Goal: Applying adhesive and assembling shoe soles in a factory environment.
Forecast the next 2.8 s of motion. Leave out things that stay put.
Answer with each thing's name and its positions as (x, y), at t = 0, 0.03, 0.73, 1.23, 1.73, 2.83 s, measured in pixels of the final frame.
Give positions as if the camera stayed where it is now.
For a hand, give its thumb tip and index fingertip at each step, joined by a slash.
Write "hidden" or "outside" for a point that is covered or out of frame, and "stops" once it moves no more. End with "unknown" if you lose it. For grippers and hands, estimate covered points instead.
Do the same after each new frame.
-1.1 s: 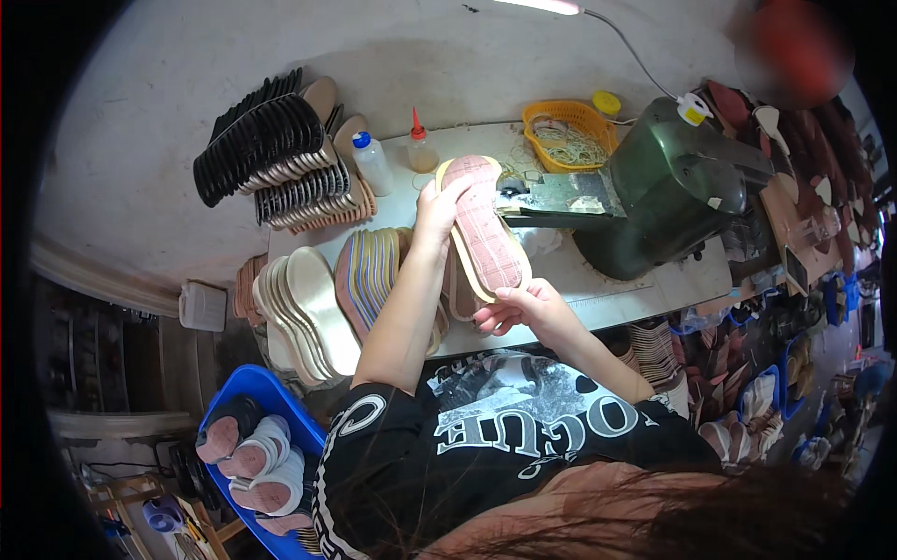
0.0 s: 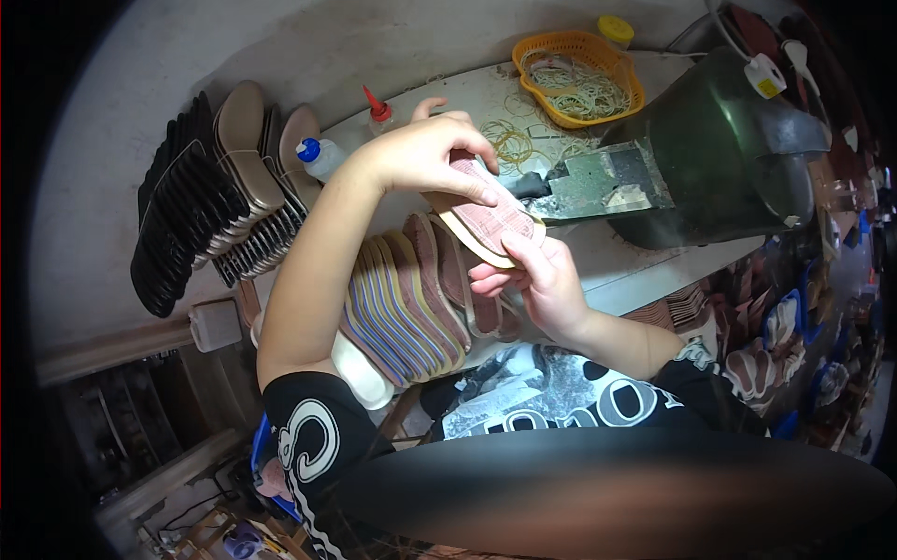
pink insole with yellow edging: (479, 204) (476, 207) (435, 234) (462, 287) (509, 269) (458, 193)
left hand: (482, 203)/(479, 173) (481, 202)/(476, 176) (466, 213)/(447, 205) (479, 214)/(471, 238) (489, 191)/(462, 228) (465, 170)/(416, 151)
right hand: (514, 235)/(483, 241) (511, 235)/(481, 240) (515, 208)/(481, 234) (499, 217)/(481, 234) (530, 334)/(510, 322) (495, 243)/(471, 255)

